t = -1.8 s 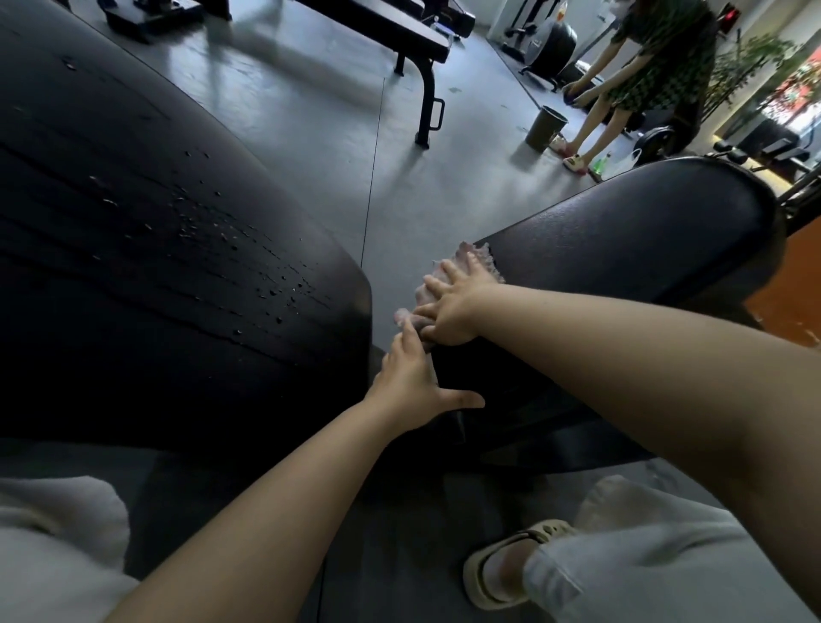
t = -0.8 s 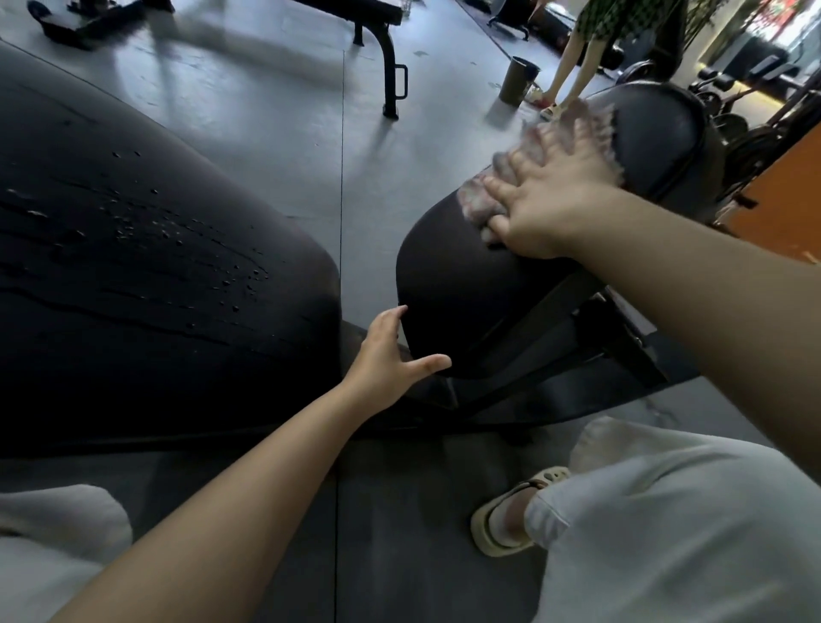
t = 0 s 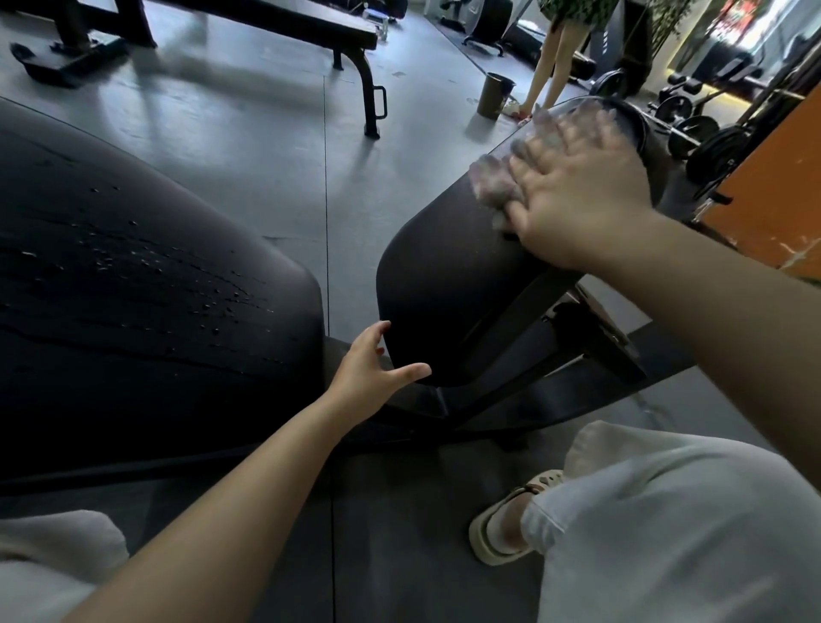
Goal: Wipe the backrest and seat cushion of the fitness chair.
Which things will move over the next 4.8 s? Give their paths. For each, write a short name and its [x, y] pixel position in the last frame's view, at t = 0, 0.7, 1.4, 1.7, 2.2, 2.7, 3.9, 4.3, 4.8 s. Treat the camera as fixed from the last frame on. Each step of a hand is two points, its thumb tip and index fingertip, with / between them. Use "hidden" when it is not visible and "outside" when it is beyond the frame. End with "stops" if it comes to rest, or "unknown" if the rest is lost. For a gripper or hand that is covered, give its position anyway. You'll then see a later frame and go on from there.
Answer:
pinkish-gray cleaning cloth: [549, 157] [528, 143] [397, 258] [404, 304] [436, 352] [435, 340] [465, 308] [415, 320] [285, 336]
left hand: [427, 364]/[389, 313] [427, 365]/[391, 313] [406, 358]/[368, 313] [350, 320]/[337, 297] [427, 320]/[403, 305] [449, 306]/[422, 292] [509, 347]/[497, 272] [432, 370]/[420, 310] [350, 378]/[346, 343]
right hand: [504, 190]/[513, 136] [472, 189]/[487, 137] [368, 304]/[377, 265] [375, 367]/[364, 322] [473, 329]/[473, 298] [517, 323]/[498, 266] [558, 324]/[558, 248] [442, 361]/[432, 339] [388, 368]/[386, 313]

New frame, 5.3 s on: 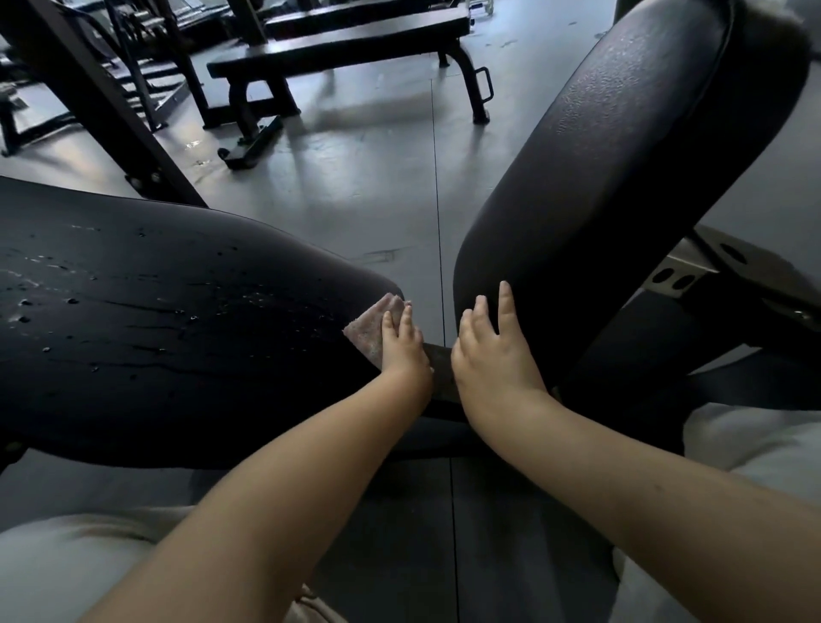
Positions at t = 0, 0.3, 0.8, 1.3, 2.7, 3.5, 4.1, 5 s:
pinkish-gray cleaning cloth: [382, 334] [376, 372] [303, 412] [189, 422] outside outside outside outside
left hand: [431, 368]/[417, 328] [425, 420]/[422, 377] [297, 457]/[346, 424] [184, 462]/[241, 426] outside outside outside outside
right hand: [456, 377]/[452, 322] [457, 377]/[454, 326] [375, 409]/[377, 400] [218, 433]/[216, 408] outside outside outside outside

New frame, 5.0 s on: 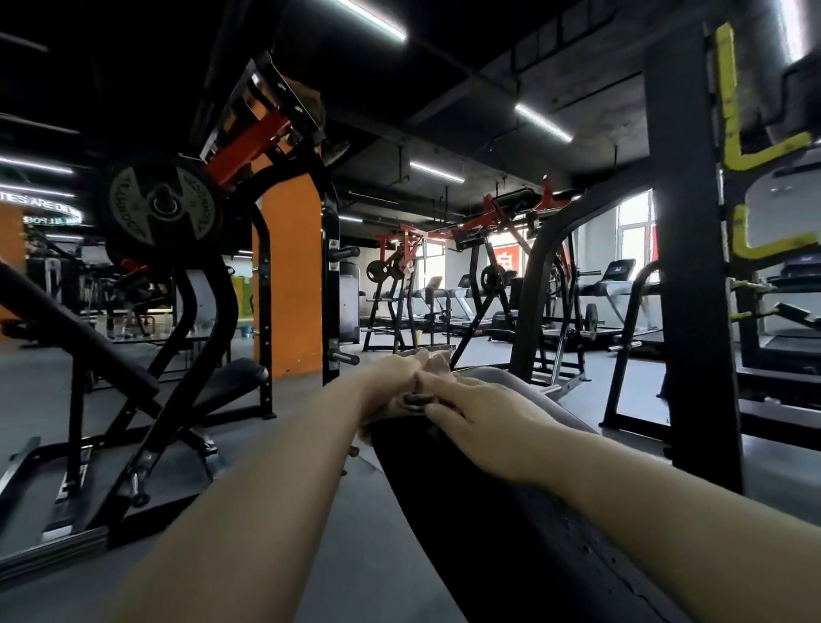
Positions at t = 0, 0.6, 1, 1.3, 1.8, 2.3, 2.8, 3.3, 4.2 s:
pinkish-gray cleaning cloth: [417, 383] [463, 380] [476, 374] [468, 375] [419, 393] [391, 438] [423, 442] outside outside
left hand: [426, 355]/[437, 379] [446, 317]/[463, 381] [464, 313]/[484, 372] [455, 315]/[477, 379] [400, 323]/[428, 391] [378, 445]/[389, 469] [370, 392]/[368, 384] outside/[448, 584] outside
right hand: [421, 401]/[402, 371] [477, 391]/[459, 385] [487, 377]/[473, 367] [482, 381]/[464, 372] [431, 407]/[427, 402] [410, 478]/[393, 452] [443, 547]/[426, 491] outside outside

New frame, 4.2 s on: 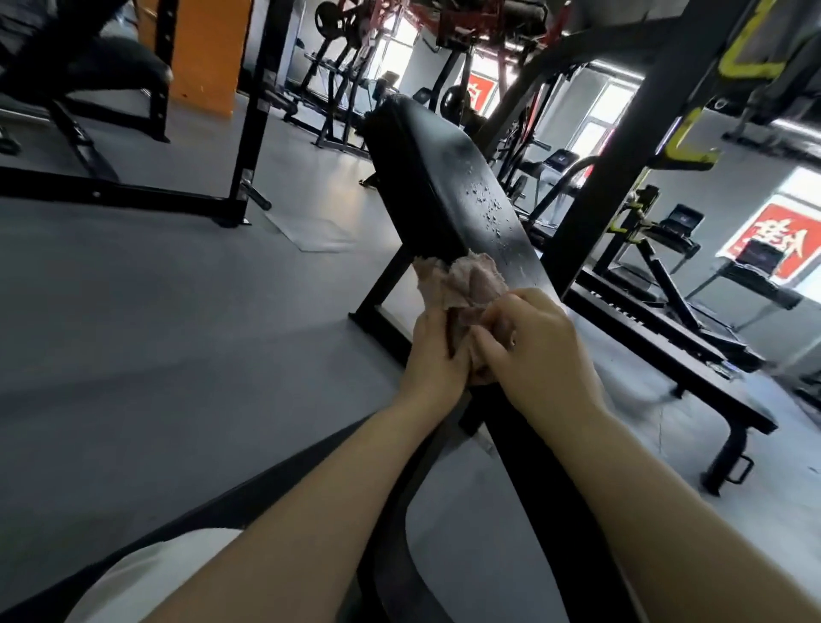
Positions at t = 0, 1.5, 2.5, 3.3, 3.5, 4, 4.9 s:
pinkish-gray cleaning cloth: [467, 303] [509, 404] [582, 557] outside outside outside outside
left hand: [481, 326]/[457, 287] [500, 368]/[460, 328] [591, 542]/[532, 476] outside outside outside outside
right hand: [481, 326]/[483, 325] [557, 412]/[528, 389] outside outside outside outside outside

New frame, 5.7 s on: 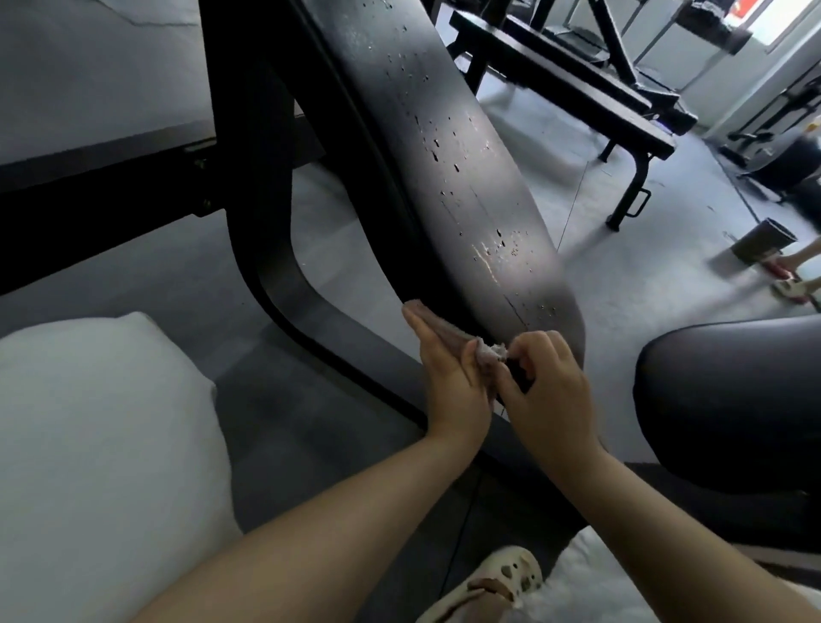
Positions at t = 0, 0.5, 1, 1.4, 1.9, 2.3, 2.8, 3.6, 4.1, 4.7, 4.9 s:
pinkish-gray cleaning cloth: [464, 344] [441, 357] [432, 332] [462, 371] [545, 451] [526, 414] [535, 408] [572, 397] [568, 386] [565, 375] [571, 353]
left hand: [472, 334]/[410, 298] [435, 379]/[423, 310] [358, 340]/[400, 298] [359, 378]/[416, 345] [393, 374]/[462, 348] [458, 337]/[527, 306] [427, 349]/[496, 323] [444, 375]/[518, 348] [461, 380]/[521, 353] [461, 386]/[517, 356] [461, 390]/[515, 357]
right hand: [496, 360]/[509, 359] [431, 395]/[432, 363] [466, 355]/[420, 327] [492, 404]/[468, 378] [561, 465]/[551, 444] [493, 372]/[522, 390] [530, 369]/[548, 406] [570, 399]/[580, 392] [577, 392]/[580, 373] [573, 380]/[579, 362] [580, 358]/[583, 345]

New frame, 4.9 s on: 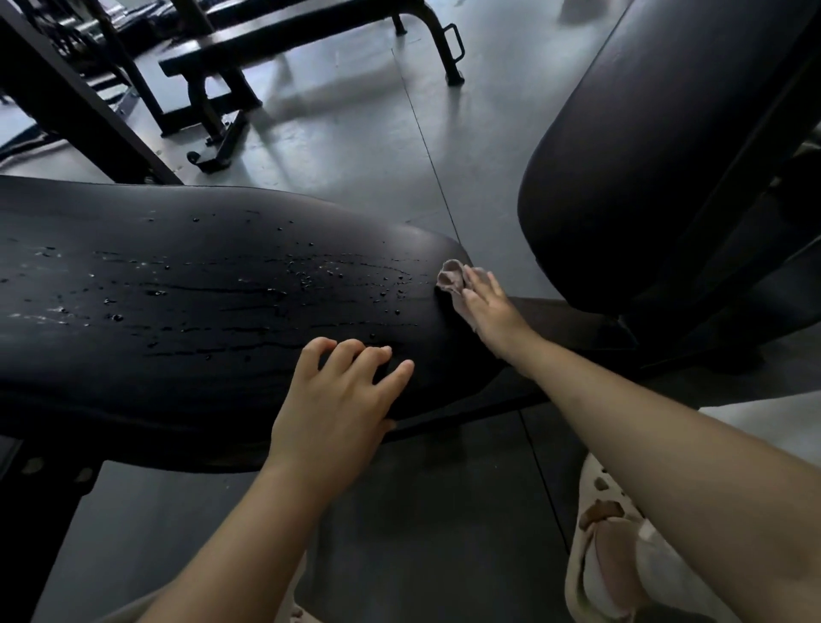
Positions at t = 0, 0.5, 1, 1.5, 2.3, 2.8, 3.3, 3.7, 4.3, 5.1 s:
pinkish-gray cleaning cloth: [458, 286] [442, 399] [454, 388] [462, 397] [450, 410] [427, 359] [438, 284] [432, 253] [388, 359] [380, 273]
left hand: [377, 443]/[391, 370] [417, 367]/[392, 339] [438, 351]/[423, 282] [426, 386]/[440, 364] [430, 396]/[411, 393] [341, 389]/[326, 351] [305, 346]/[303, 327] [297, 343]/[298, 337] [296, 352]/[300, 346] [288, 350]/[301, 336]
right hand: [465, 287]/[463, 266] [436, 383]/[409, 356] [454, 377]/[455, 336] [481, 376]/[472, 365] [498, 380]/[503, 381] [427, 341]/[426, 311] [426, 272]/[444, 246] [421, 241]/[432, 221] [346, 358]/[352, 299] [353, 273]/[346, 236]

